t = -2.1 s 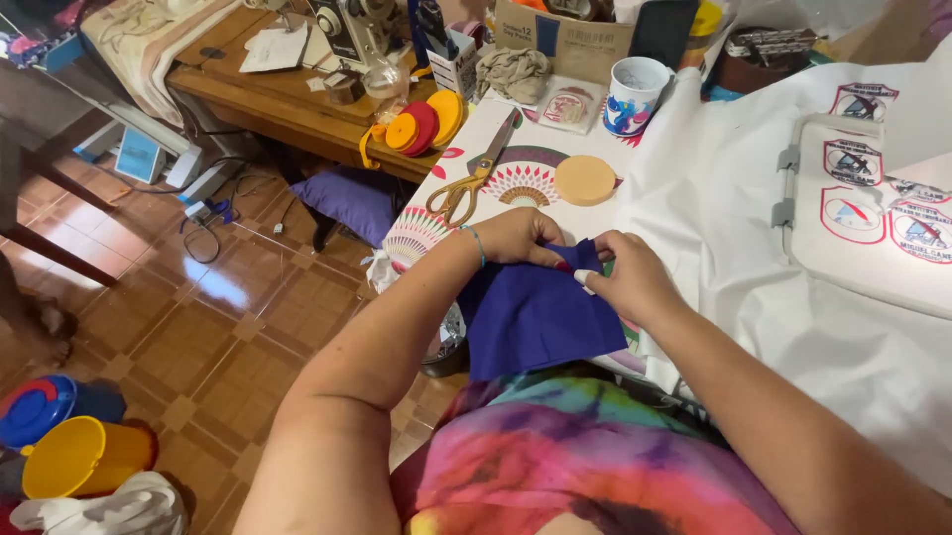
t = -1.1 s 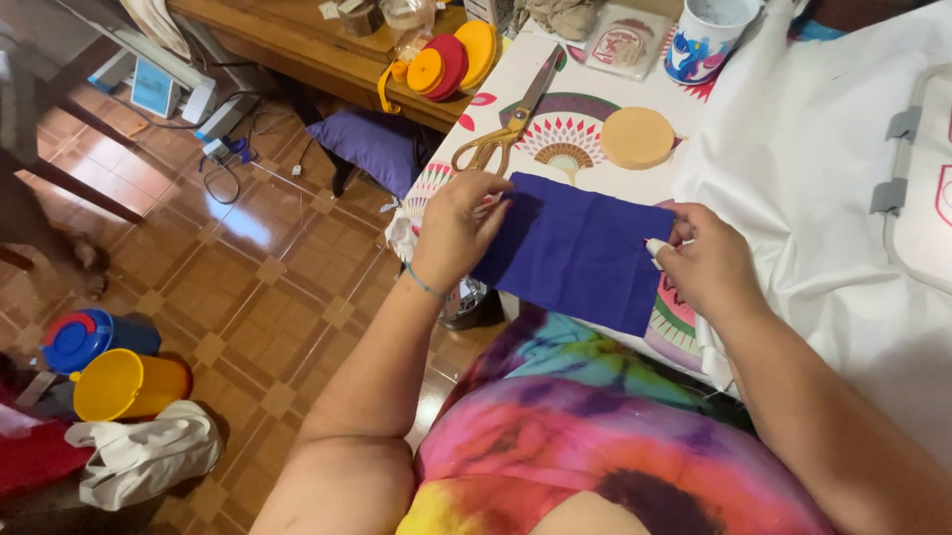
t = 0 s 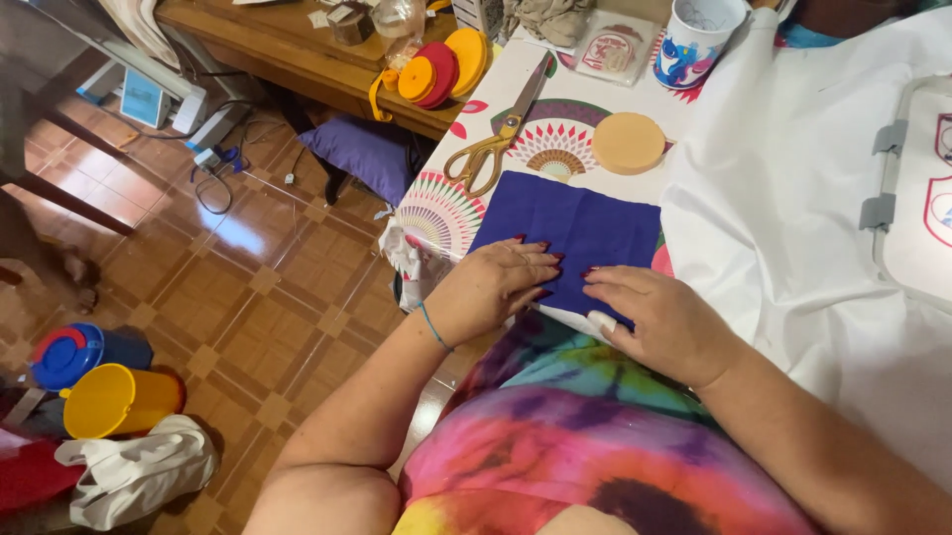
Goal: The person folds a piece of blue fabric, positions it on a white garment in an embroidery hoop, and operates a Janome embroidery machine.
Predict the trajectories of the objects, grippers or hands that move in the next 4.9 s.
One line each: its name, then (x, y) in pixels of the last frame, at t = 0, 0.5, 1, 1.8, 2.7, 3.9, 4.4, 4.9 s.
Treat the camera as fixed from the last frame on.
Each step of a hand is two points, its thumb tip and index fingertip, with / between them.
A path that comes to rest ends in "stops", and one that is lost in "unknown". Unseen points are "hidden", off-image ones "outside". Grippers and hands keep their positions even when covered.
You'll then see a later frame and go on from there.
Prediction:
blue fabric piece: (567, 248) (573, 248) (574, 248) (565, 250) (566, 246) (584, 240) stops
left hand: (545, 287)/(559, 273) (516, 242)/(511, 239) (521, 233)/(506, 228) (582, 337)/(591, 259) (569, 311)/(572, 260) (589, 201)/(587, 180) (581, 198)/(580, 181) (581, 197)/(577, 186)
right hand: (601, 318)/(588, 288) (630, 278)/(619, 261) (635, 269)/(633, 256) (636, 273)/(639, 258) (613, 329)/(585, 278) (582, 349)/(563, 265) stops

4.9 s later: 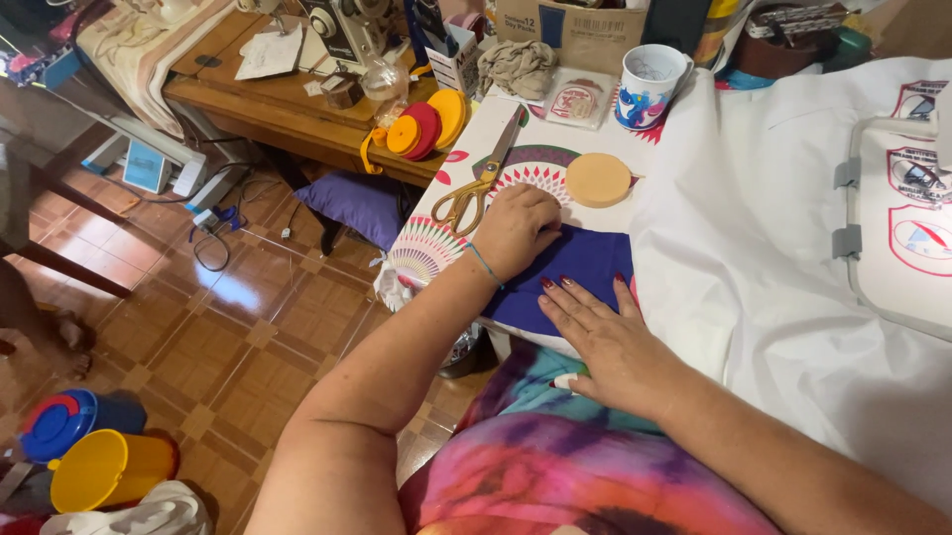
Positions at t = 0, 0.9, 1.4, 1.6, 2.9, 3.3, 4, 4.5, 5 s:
left hand: (558, 235)/(553, 225) (550, 273)/(562, 269) (547, 277)/(560, 275) (548, 275)/(561, 274) (495, 275)/(506, 273) (472, 260)/(481, 260) (558, 320)/(545, 270) (569, 449)/(606, 374) (468, 241)/(452, 251)
right hand: (574, 385)/(542, 300) (575, 390)/(544, 305) (577, 389)/(546, 309) (608, 391)/(580, 316) (562, 356)/(556, 278) stops

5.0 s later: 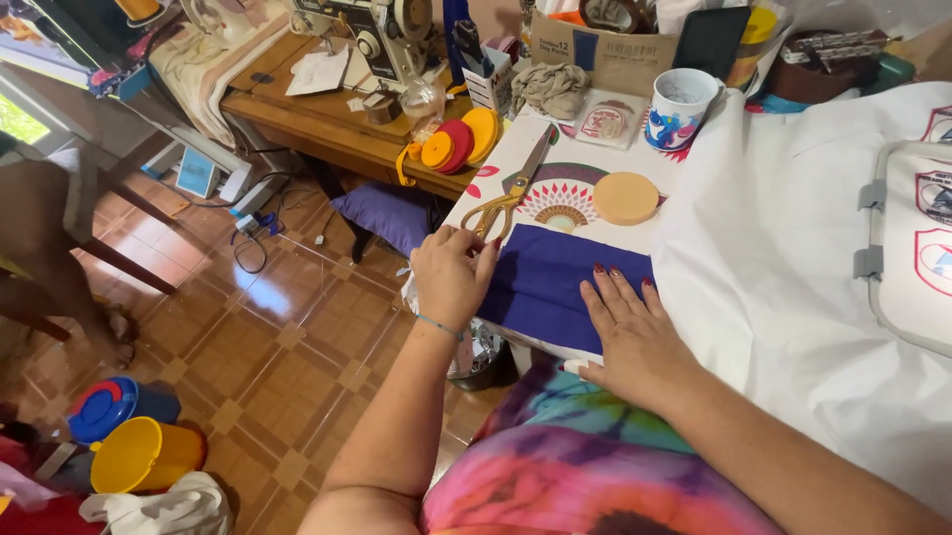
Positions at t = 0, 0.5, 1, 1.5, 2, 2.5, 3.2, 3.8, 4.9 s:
left hand: (496, 247)/(480, 256) (513, 252)/(499, 253) (490, 230)/(485, 244) (514, 252)/(501, 255) (514, 255)/(500, 254) (614, 346)/(589, 271) (587, 339)/(556, 267) (581, 334)/(559, 261) (581, 333)/(556, 260)

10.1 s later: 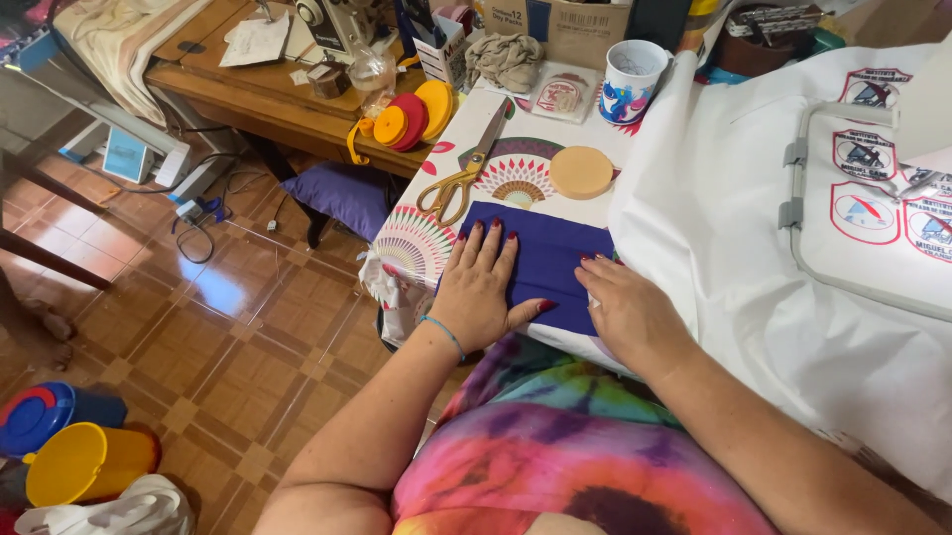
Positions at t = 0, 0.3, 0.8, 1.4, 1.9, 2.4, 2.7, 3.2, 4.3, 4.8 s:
right hand: (592, 292)/(578, 270) (598, 299)/(583, 274) (595, 302)/(588, 275) (599, 300)/(590, 275) (597, 296)/(587, 272) (599, 293)/(586, 268) (603, 293)/(587, 268) (607, 294)/(592, 271) stops

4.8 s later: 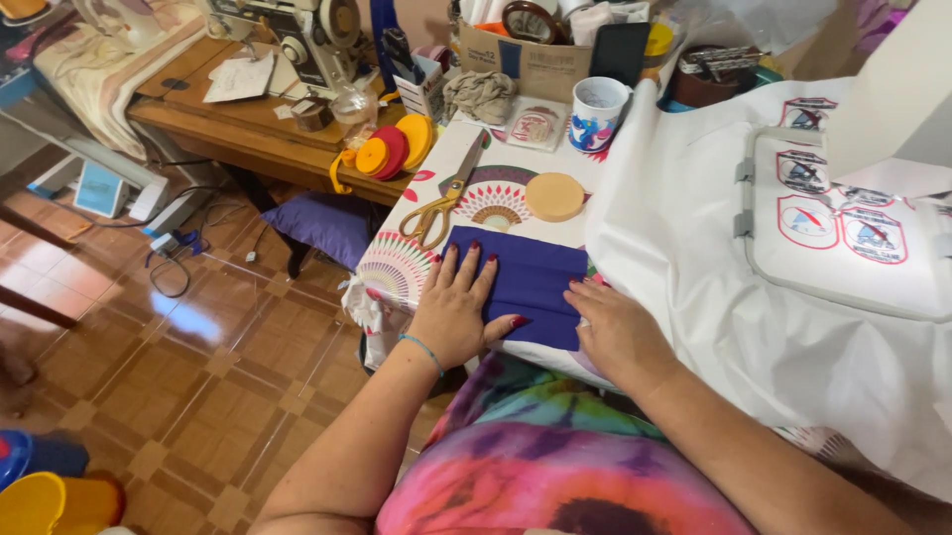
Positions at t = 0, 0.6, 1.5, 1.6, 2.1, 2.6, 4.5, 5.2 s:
left hand: (523, 320)/(492, 261) (523, 316)/(494, 258) (523, 315)/(494, 257) (524, 314)/(494, 258) (515, 312)/(495, 250) (507, 300)/(489, 242) (920, 284)/(830, 230) (866, 256)/(803, 185)
right hand: (585, 317)/(566, 293) (585, 310)/(569, 288) (584, 311)/(568, 288) (585, 322)/(570, 296) outside outside unknown

